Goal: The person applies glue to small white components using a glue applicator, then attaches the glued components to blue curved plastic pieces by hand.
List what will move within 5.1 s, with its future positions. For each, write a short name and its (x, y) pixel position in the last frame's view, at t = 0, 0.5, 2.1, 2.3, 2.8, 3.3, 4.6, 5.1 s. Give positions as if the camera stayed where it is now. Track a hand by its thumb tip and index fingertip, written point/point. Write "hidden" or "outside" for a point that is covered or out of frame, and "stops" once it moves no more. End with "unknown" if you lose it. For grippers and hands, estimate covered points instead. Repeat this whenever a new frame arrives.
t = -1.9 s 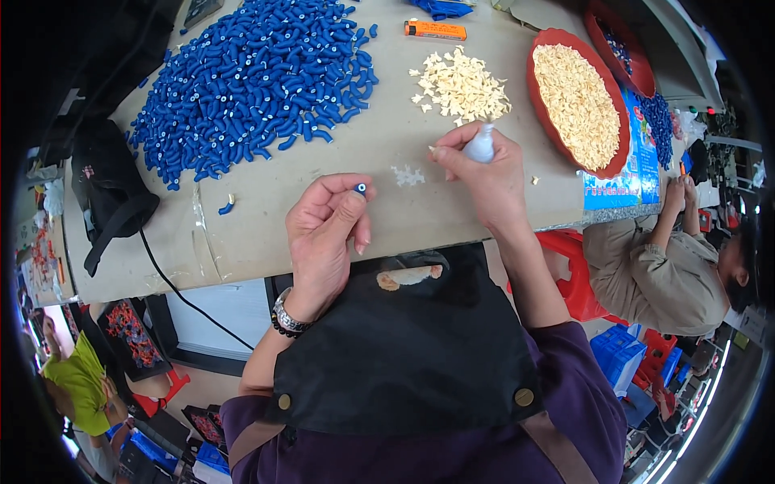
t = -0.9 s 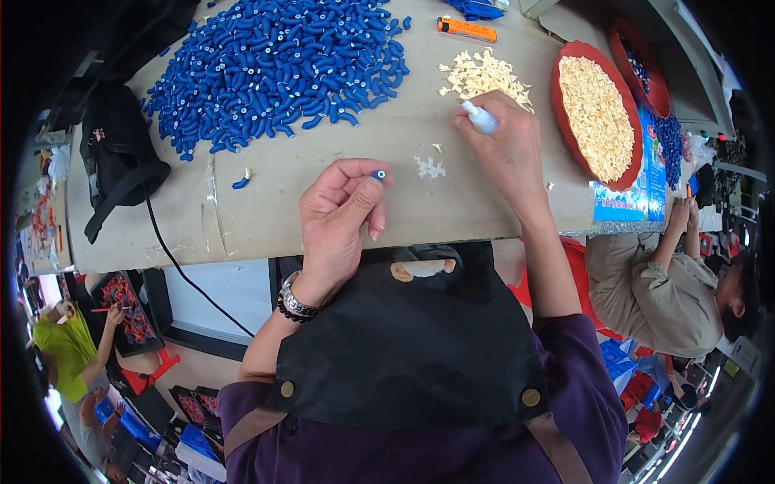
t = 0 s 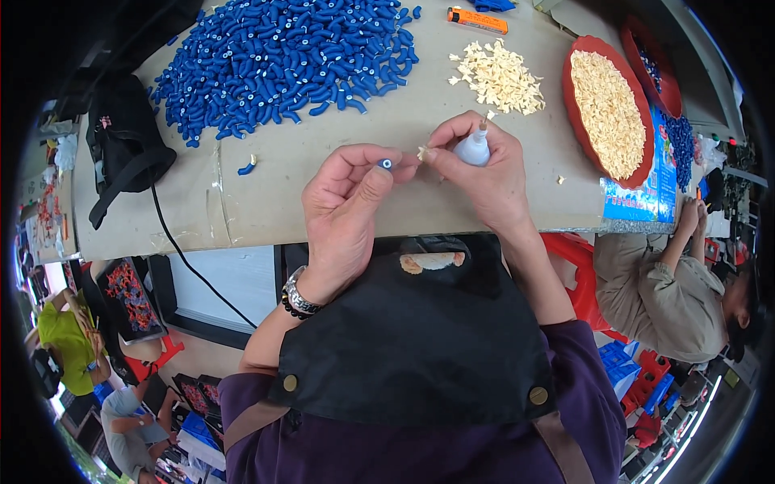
white glue bottle with needle tip: (473, 149) (458, 172) (467, 156) (466, 157) (469, 160) (470, 161) (460, 161) (457, 165)
blue curved plastic piece: (384, 163) (385, 163) (400, 173) (401, 174) stops
small cream plastic component: (421, 154) (420, 156) (416, 175) (416, 175) (417, 181) (414, 176) (409, 178) (406, 178)
left hand: (384, 169)/(392, 152) (383, 169)/(392, 153) (397, 179)/(396, 163) (399, 181)/(397, 165) (398, 184)/(396, 168) (398, 178)/(400, 169) (397, 183)/(395, 173) (398, 181)/(393, 181)
right hand: (431, 151)/(434, 144) (429, 161)/(428, 145) (423, 168)/(425, 169) (421, 167)/(424, 168) (420, 174)/(426, 172) (422, 169)/(424, 170) (417, 171)/(417, 172) (413, 173)/(416, 174)

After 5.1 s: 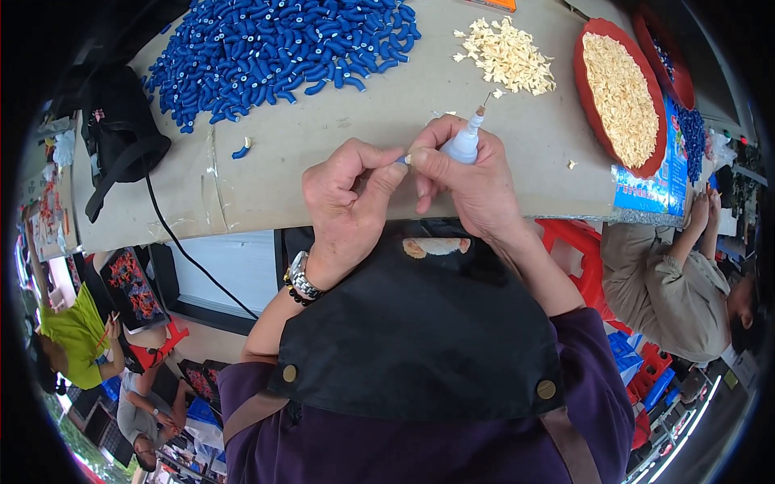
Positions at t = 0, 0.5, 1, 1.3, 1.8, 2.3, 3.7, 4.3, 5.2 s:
white glue bottle with needle tip: (463, 145) (471, 139) (474, 140) (474, 143) (467, 148) (461, 153) (462, 152) (483, 149) (541, 129)
blue curved plastic piece: (401, 160) (404, 155) (409, 156) (411, 160) (408, 163) (408, 167) (407, 168) (360, 156) (243, 143)
small cream plastic component: (408, 159) (417, 153) (420, 155) (420, 159) (417, 165) (416, 167) (414, 168) (373, 152) (291, 138)
left hand: (399, 162)/(394, 161) (402, 159)/(399, 154) (403, 161)/(406, 154) (404, 164)/(407, 157) (402, 166)/(404, 161) (402, 169)/(404, 167) (401, 170)/(403, 170) (353, 162)/(356, 154) (373, 98)/(363, 101)
right hand: (415, 154)/(419, 154) (423, 151)/(426, 149) (427, 152)/(430, 153) (426, 157)/(430, 155) (423, 162)/(426, 164) (419, 167)/(426, 170) (420, 168)/(426, 167) (438, 164)/(434, 149) (500, 133)/(499, 108)

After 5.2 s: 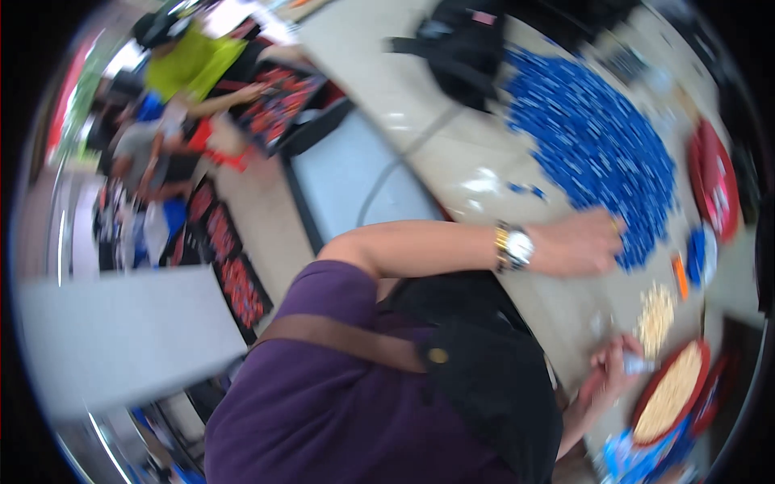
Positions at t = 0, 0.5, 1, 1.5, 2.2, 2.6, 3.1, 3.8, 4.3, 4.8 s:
white glue bottle with needle tip: (633, 364) (646, 330) (634, 332) (632, 355) (621, 361) (620, 361) (619, 358) (619, 360) (635, 364) (640, 354)
blue curved plastic piece: hidden hidden (611, 278) (595, 292) (590, 298) (588, 299) (588, 298) (588, 298) (587, 297) (583, 314)
small cream plastic component: (558, 229) (545, 195) stops
left hand: (599, 262)/(594, 257) (614, 272)/(611, 263) (605, 279)/(609, 280) (594, 287)/(597, 291) (590, 297)/(593, 299) (589, 300)/(590, 298) (588, 298)/(590, 297) (588, 298)/(591, 297) (588, 297)/(589, 299) (587, 310)/(585, 315)
right hand: (617, 346)/(628, 334) (632, 324)/(646, 303) (624, 336)/(643, 328) (632, 363)/(644, 354) (611, 361)/(627, 365) (611, 358)/(629, 362) (609, 356)/(627, 360) (609, 359)/(626, 362) (627, 370)/(646, 370) (629, 341)/(641, 343)

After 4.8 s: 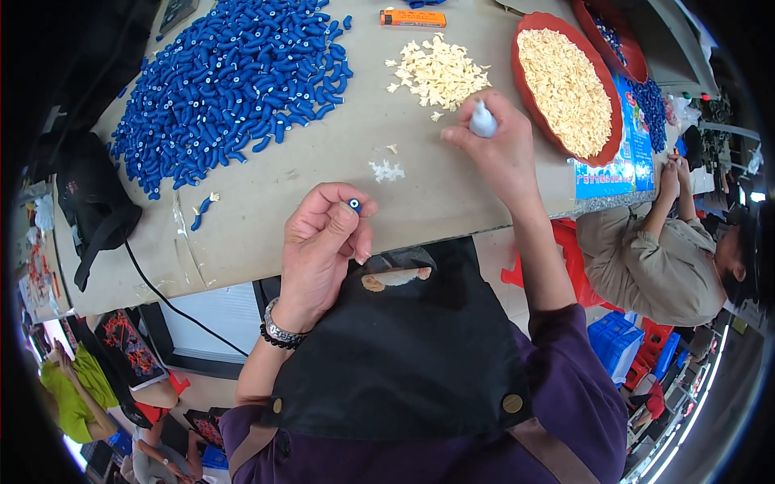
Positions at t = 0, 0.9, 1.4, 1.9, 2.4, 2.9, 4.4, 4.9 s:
white glue bottle with needle tip: (483, 122) (411, 155) (559, 183) (536, 178) (447, 181) (433, 182) (435, 191) (434, 189)
blue curved plastic piece: (354, 204) (348, 210) (359, 209) (368, 204) (365, 203) (368, 204) (369, 210) (367, 213)
small cream plastic component: (524, 169) (524, 169) (524, 169) (470, 179) (390, 198) (386, 203) (381, 211) (378, 213)
left hand: (348, 201)/(360, 199) (343, 211)/(355, 204) (353, 208)/(364, 204) (362, 203)/(375, 198) (358, 206)/(368, 195) (361, 210)/(369, 196) (360, 213)/(368, 206) (361, 216)/(365, 210)
right hand: (454, 131)/(468, 114) (425, 147)/(414, 133) (531, 177)/(543, 167) (528, 174)/(532, 163) (394, 200)/(397, 189) (389, 199)/(395, 193) (386, 209)/(390, 195) (387, 208)/(401, 196)

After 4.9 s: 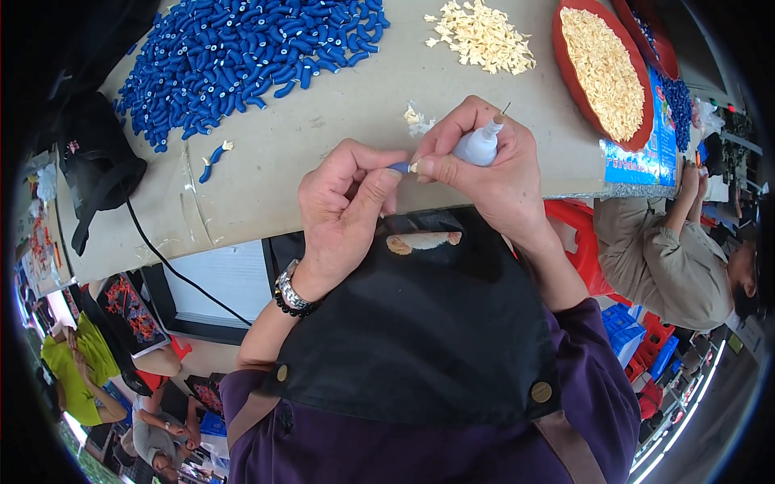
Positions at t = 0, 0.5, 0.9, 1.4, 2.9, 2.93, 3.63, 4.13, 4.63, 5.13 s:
white glue bottle with needle tip: (477, 146) (478, 149) (477, 154) (469, 143) (452, 142) (453, 142) (445, 144) (441, 143) (464, 140) (455, 140)
blue curved plastic piece: (400, 167) (398, 168) (402, 172) (392, 161) (393, 161) (393, 160) (387, 161) (370, 156) (385, 156) (389, 160)
left hand: (393, 169)/(398, 163) (393, 172)/(395, 164) (395, 173)/(398, 166) (390, 166)/(392, 158) (387, 165)/(388, 164) (386, 164)/(388, 163) (382, 166)/(382, 158) (369, 164)/(366, 159) (376, 154)/(386, 148) (381, 158)/(387, 152)
right hand: (424, 163)/(440, 151) (420, 160)/(448, 150) (418, 164)/(446, 157) (415, 154)/(424, 139) (407, 157)/(415, 161) (407, 156)/(415, 161) (408, 157)/(411, 167) (416, 157)/(417, 170) (419, 152)/(422, 158) (412, 155)/(417, 160)

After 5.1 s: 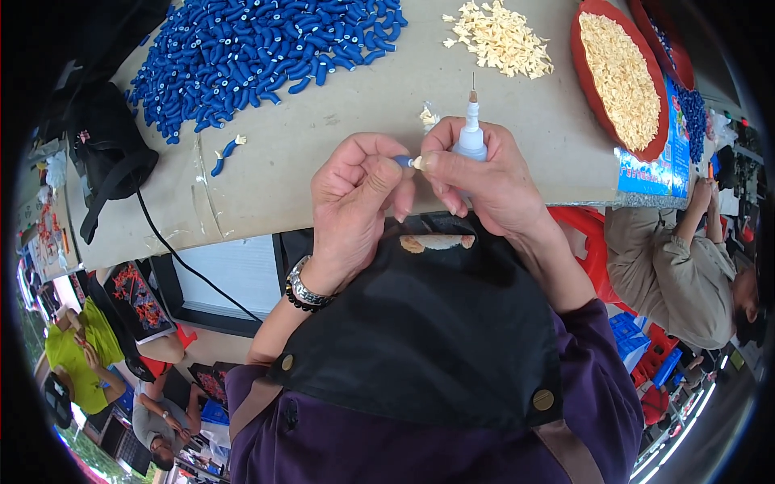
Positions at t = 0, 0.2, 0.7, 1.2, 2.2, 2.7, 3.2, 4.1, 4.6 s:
white glue bottle with needle tip: (470, 144) (467, 145) (458, 148) (461, 146) (460, 149) (474, 159) (475, 172) (473, 176) (471, 181)
blue curved plastic piece: (402, 161) (404, 164) (400, 163) (399, 162) (403, 166) (407, 170) (407, 178) (406, 172) (394, 171)
small cream plastic component: (418, 162) (415, 162) (411, 163) (410, 160) (411, 164) (418, 168) (416, 178) (416, 170) (416, 166)
left hand: (394, 159)/(401, 153) (397, 165)/(397, 159) (395, 164)/(390, 166) (391, 163)/(391, 163) (396, 168)/(391, 168) (399, 173)/(395, 161) (400, 171)/(396, 169) (400, 176)/(388, 173) (399, 170)/(399, 160)
right hand: (425, 157)/(430, 162) (421, 158)/(429, 163) (417, 158)/(426, 163) (418, 157)/(421, 160) (417, 162)/(422, 166) (421, 167)/(426, 157) (416, 177)/(427, 165) (416, 173)/(427, 161) (417, 171)/(433, 162)

